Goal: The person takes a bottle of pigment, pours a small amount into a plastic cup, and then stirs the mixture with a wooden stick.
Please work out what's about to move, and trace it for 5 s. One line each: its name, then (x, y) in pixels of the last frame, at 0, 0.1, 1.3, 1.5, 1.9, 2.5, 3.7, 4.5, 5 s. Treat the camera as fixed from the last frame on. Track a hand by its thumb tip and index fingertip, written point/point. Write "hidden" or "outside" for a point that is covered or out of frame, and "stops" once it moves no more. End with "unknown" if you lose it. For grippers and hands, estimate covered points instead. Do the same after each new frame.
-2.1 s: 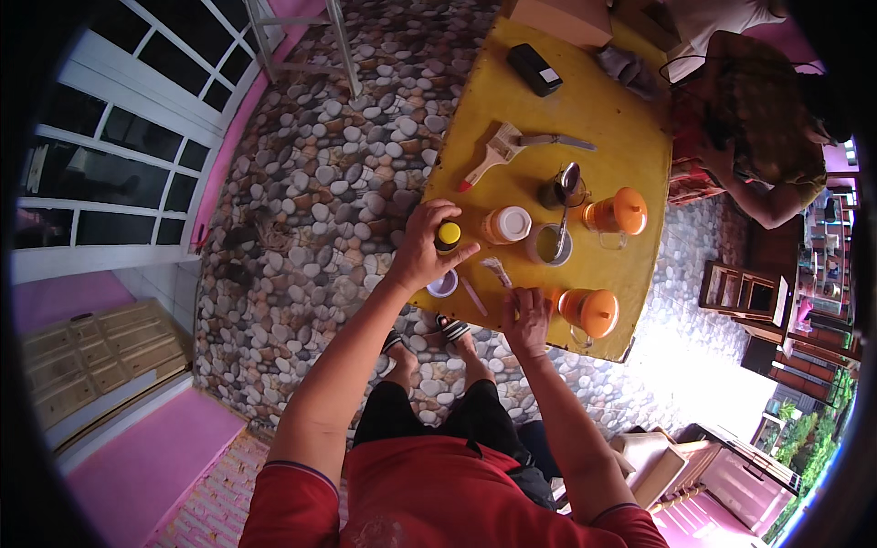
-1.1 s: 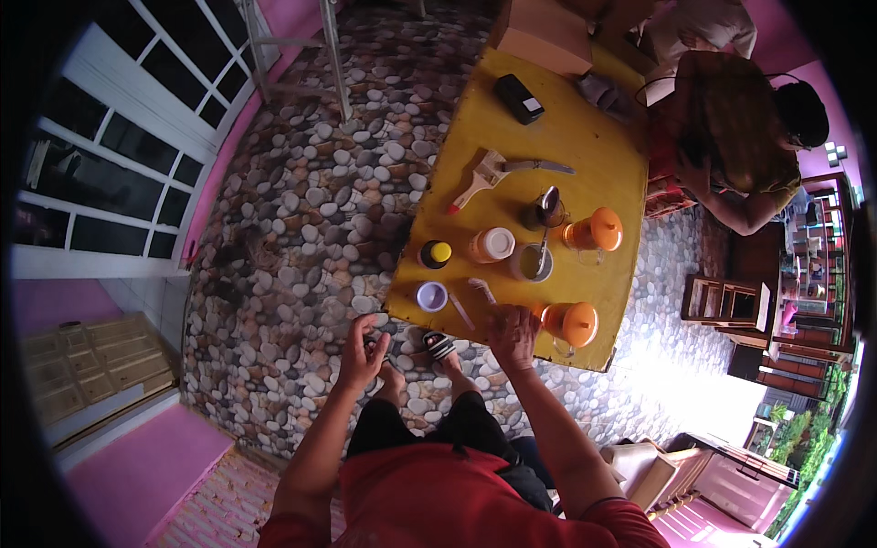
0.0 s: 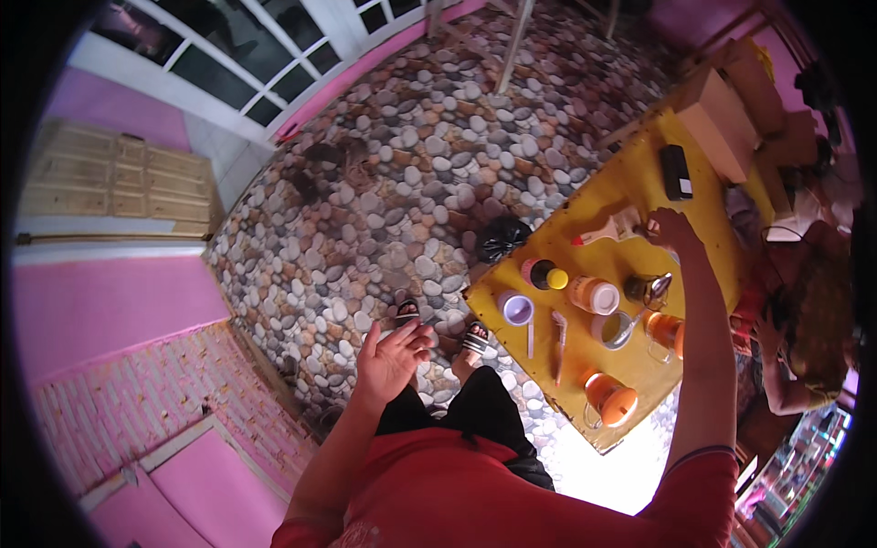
knife with dark handle: (644, 229) (645, 228) (552, 385) (529, 384) (537, 380) (518, 366) (521, 362) (512, 362) (518, 376)
left hand: (374, 323)/(421, 322) (379, 320)/(430, 320) (512, 322)/(519, 287) (507, 324)/(515, 290) (505, 325)/(515, 290) (504, 326)/(516, 291) (509, 329)/(514, 294) (510, 332)/(516, 302) (503, 335)/(518, 296)
right hand: (649, 241)/(653, 228) (650, 241)/(654, 228) (548, 434)/(559, 414) (520, 423)/(535, 398) (524, 394)/(537, 384) (513, 390)/(523, 376) (510, 387)/(525, 373) (512, 378)/(524, 355) (517, 392)/(510, 394)

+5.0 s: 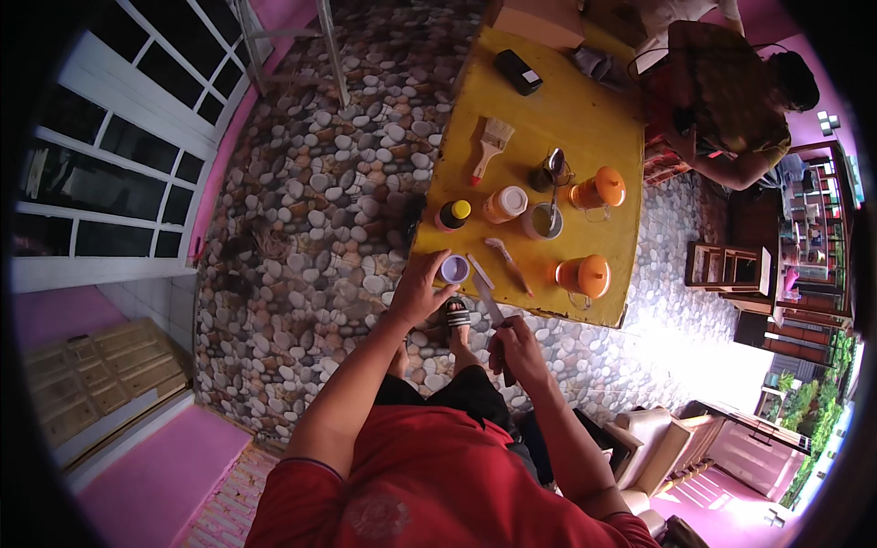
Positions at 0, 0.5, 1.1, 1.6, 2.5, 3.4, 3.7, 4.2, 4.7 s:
right hand: (500, 323)/(497, 329) (494, 313)/(489, 320) (488, 314)/(488, 319) (484, 314)/(486, 319) (508, 306)/(503, 312) (494, 320)/(491, 295) (495, 320)/(492, 295) (498, 309)/(489, 287) (493, 320)/(486, 297)

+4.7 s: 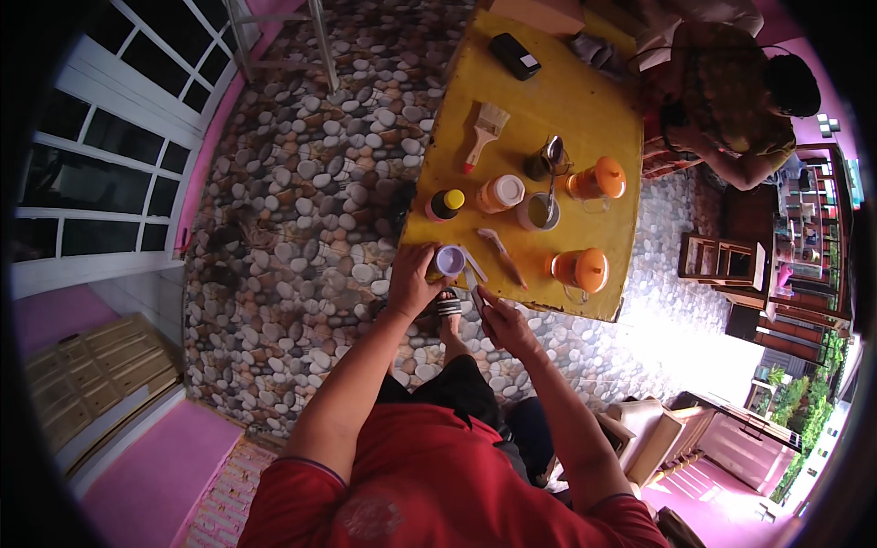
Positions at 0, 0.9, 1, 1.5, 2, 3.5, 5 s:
right hand: (485, 313)/(478, 290) (482, 313)/(480, 284) (482, 309)/(479, 283) (483, 308)/(478, 284) (488, 301)/(484, 276) (478, 305)/(473, 283) (488, 294)/(475, 275)

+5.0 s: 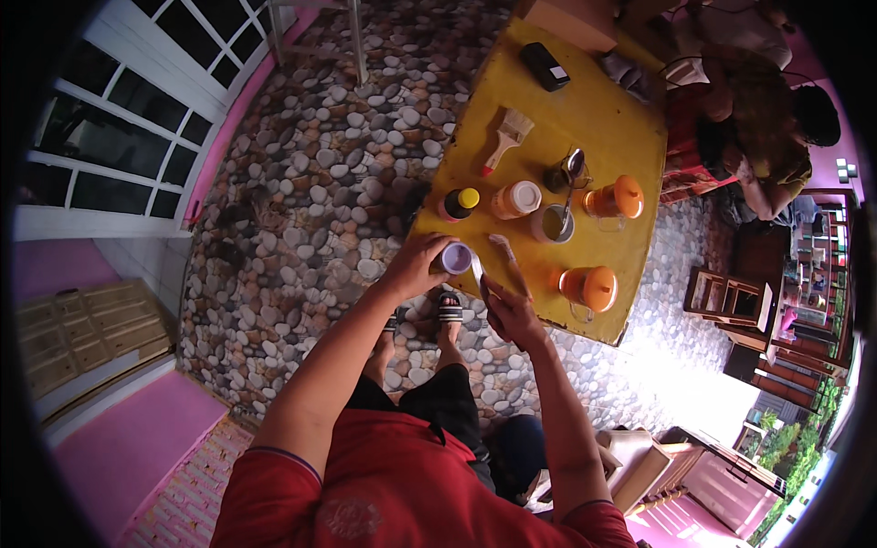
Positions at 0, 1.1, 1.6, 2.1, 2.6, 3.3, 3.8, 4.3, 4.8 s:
knife with dark handle: (484, 289) (489, 284) (497, 290) (496, 285) (496, 286) (500, 269) (490, 283) (499, 261) (499, 276)
round lavender lid: (456, 258) (458, 253) (459, 252) (459, 253) (458, 254) (459, 251) (458, 254) (460, 253) (416, 243)
right hand: (493, 302)/(483, 282) (496, 300)/(491, 275) (505, 297)/(498, 298) (507, 289)/(504, 293) (506, 286)/(502, 295) (511, 272)/(513, 272) (500, 284)/(492, 290) (513, 271)/(514, 269) (506, 282)/(502, 287)

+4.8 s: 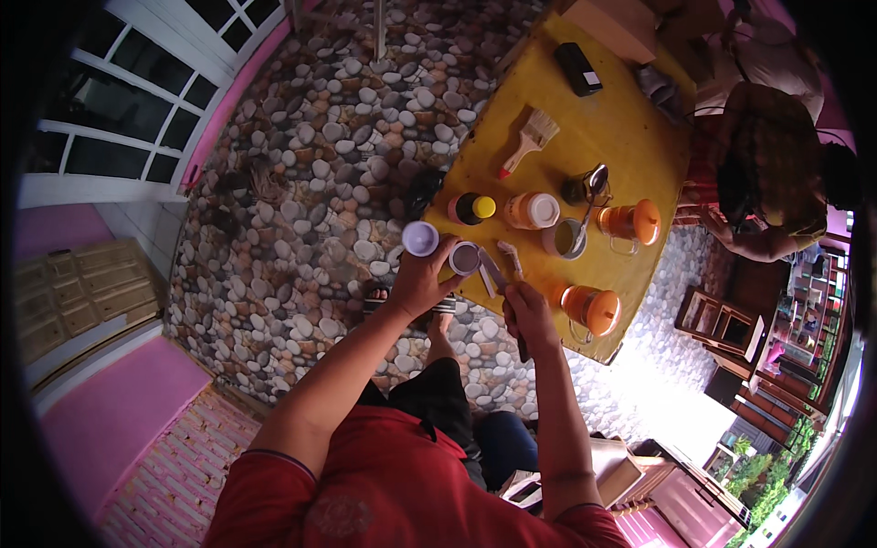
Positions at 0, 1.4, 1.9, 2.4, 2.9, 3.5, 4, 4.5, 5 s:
round lavender lid: (419, 238) hidden (251, 160) (251, 160) (251, 160) (251, 161) (264, 139) (441, 160) (477, 160)
left hand: (464, 274)/(458, 237) (345, 327)/(319, 300) (253, 313)/(252, 318) (196, 209)/(210, 198) (248, 181)/(250, 184) (256, 164)/(255, 170) (262, 149)/(263, 152) (431, 153)/(431, 165) (463, 161)/(465, 161)
right hand: (508, 290)/(504, 294) (504, 294)/(513, 284) (351, 292)/(351, 281) (303, 231)/(308, 221) (294, 218)/(301, 209) (296, 201)/(304, 192) (290, 236)/(299, 234) (363, 326)/(372, 326) (445, 357)/(451, 356)

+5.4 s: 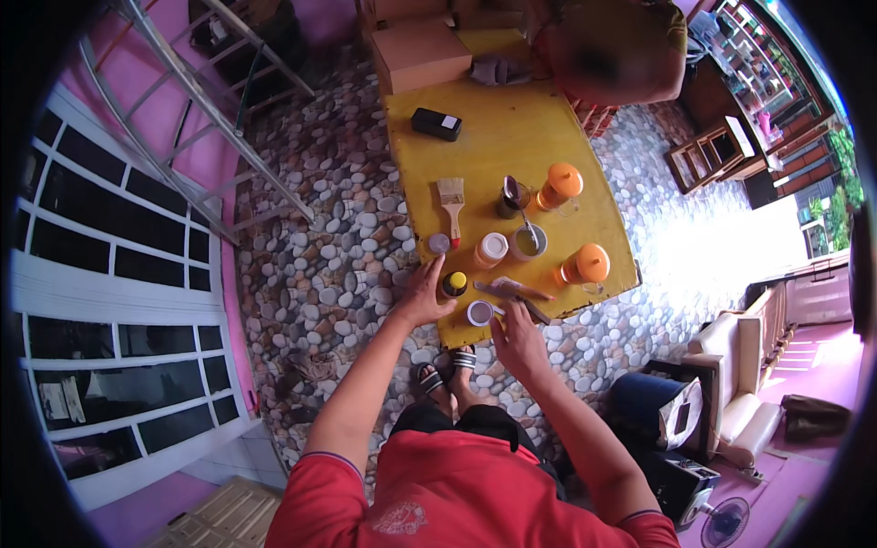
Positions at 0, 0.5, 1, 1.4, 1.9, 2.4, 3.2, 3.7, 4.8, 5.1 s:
dark pigment bottle with pink label: (451, 288) (433, 316) (408, 355) (398, 370) (418, 358) (425, 367) (443, 388) (436, 378) (445, 354) (450, 354)
yellow bottle cap: (458, 279) (426, 319) (359, 401) hidden hidden hidden hidden hidden hidden hidden
left hand: (452, 294)/(441, 253) (462, 320)/(451, 297) (444, 351)/(427, 321) (442, 350)/(426, 326) (448, 347)/(430, 329) (448, 357)/(430, 342) (477, 381)/(466, 358) (469, 375)/(456, 349) (473, 348)/(448, 329) (478, 346)/(452, 330)
right hand: (493, 321)/(503, 306) (439, 301)/(456, 295) (422, 360)/(406, 322) (420, 347)/(428, 321) (514, 315)/(509, 288) (503, 305)/(503, 292) (435, 353)/(453, 352) (427, 347)/(441, 346) (475, 298)/(466, 309) (468, 306)/(469, 311)

